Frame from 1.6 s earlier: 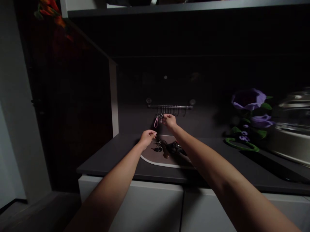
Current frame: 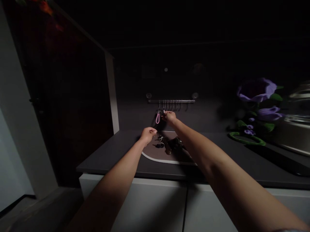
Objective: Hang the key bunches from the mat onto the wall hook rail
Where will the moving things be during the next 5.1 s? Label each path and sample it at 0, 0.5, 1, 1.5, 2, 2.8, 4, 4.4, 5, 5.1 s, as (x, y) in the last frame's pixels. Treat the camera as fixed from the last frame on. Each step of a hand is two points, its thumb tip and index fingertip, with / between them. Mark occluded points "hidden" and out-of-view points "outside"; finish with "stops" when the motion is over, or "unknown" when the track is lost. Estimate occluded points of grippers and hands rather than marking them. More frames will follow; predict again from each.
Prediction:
dark-headed key bunch: (159, 146) (159, 146) (159, 146) (160, 144) (160, 138) (162, 138) (166, 116) (166, 115) stops
left hand: (157, 132)/(157, 132) (161, 136)/(160, 135) (162, 144)/(161, 144) (162, 145)/(161, 144) (162, 137)/(159, 137) (162, 133)/(158, 133) (160, 132)/(160, 132) (159, 131)/(160, 132) stops
right hand: (164, 114)/(164, 113) (163, 119)/(164, 117) (167, 135)/(165, 133) (168, 138)/(164, 137) (166, 137)/(161, 135) (163, 135)/(162, 135) (168, 113)/(169, 114) unknown

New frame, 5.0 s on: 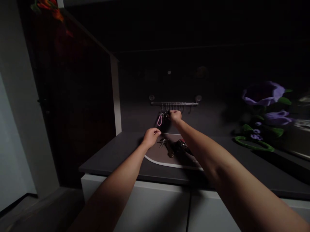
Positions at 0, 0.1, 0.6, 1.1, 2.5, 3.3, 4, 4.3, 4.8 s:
silver key bunch: (163, 141) (163, 141) (163, 141) (163, 141) (161, 141) (160, 137) (161, 134) (162, 134) (165, 134)
left hand: (160, 133)/(161, 134) (160, 133)/(161, 134) (159, 133)/(160, 134) (160, 135)/(161, 136) (158, 137)/(159, 138) (157, 129)/(156, 130) (157, 126)/(156, 128) (155, 126)/(155, 128) (159, 130)/(158, 131)
right hand: (170, 111)/(169, 112) (170, 112)/(169, 112) (170, 113)/(169, 113) (170, 116)/(169, 114) (169, 137)/(166, 135) (166, 137)/(164, 135) (163, 136)/(161, 135) (164, 134)/(163, 134) (168, 131)/(167, 131)

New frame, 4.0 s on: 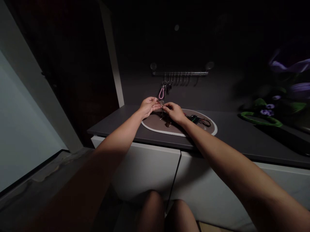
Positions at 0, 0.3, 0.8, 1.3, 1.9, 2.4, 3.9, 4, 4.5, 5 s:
silver key bunch: (161, 105) (162, 105) (165, 106) (171, 104) (176, 89) (175, 85) (175, 90) (174, 88) stops
left hand: (158, 97)/(157, 100) (156, 97)/(156, 100) (160, 102)/(159, 103) (165, 110)/(164, 109) (164, 107)/(163, 108) (164, 106)/(163, 107) (161, 105)/(161, 106) (161, 106)/(161, 107) (163, 112)/(162, 113) (163, 114)/(160, 115)
right hand: (163, 107)/(162, 107) (164, 106)/(164, 106) (169, 102)/(168, 103) (172, 99)/(172, 101) (177, 81)/(178, 86) (178, 78)/(178, 80) (175, 89)/(176, 87) (175, 90)/(175, 88) (171, 105)/(170, 103) (171, 108)/(168, 106)

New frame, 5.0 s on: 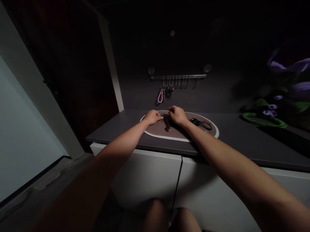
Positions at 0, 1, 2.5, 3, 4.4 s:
black-headed key on a ring: (163, 118) (162, 113) (165, 107) (171, 106) (177, 90)
left hand: (163, 118)/(159, 119) (159, 110)/(159, 113) (160, 108)/(162, 111) (163, 111)/(164, 115) (163, 112)/(164, 115)
right hand: (170, 112)/(168, 110) (168, 112)/(166, 110) (170, 106)/(168, 106) (174, 102)/(172, 103) (180, 86)/(179, 85)

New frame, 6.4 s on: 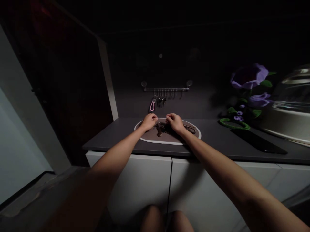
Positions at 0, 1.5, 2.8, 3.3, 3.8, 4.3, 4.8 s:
key bunch with brown strap: (159, 131) (157, 129) (157, 125) (163, 116) (166, 104) (165, 104) (167, 106)
left hand: (157, 119)/(158, 119) (158, 118)/(157, 118) (162, 115)/(161, 114) (160, 114)/(160, 117) stops
right hand: (167, 117)/(165, 117) (166, 119)/(165, 119) (164, 115)/(163, 116) (170, 105)/(170, 107) (172, 95)/(171, 98) (170, 94)/(169, 97) (171, 98)/(170, 99)

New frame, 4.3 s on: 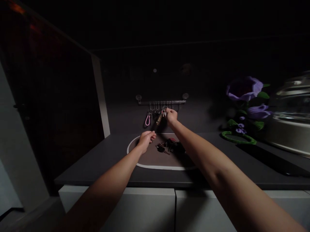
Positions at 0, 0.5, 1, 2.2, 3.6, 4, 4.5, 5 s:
key bunch with black fob: (162, 148) (162, 148) (162, 148) (160, 149) (157, 139) (159, 141) (161, 138) (166, 131)
left hand: (155, 131)/(156, 135) (155, 132)/(155, 136) (157, 135)/(157, 135) (159, 144)/(158, 144) (155, 130)/(155, 132) (156, 131)/(155, 132) (160, 133)/(157, 133) (160, 133)/(159, 135)
right hand: (166, 107)/(165, 111) (167, 111)/(166, 112) (165, 114)/(167, 113) (167, 138)/(163, 137) (162, 139)/(160, 136) (164, 135)/(162, 135) (166, 130)/(165, 131) (169, 122)/(169, 123)

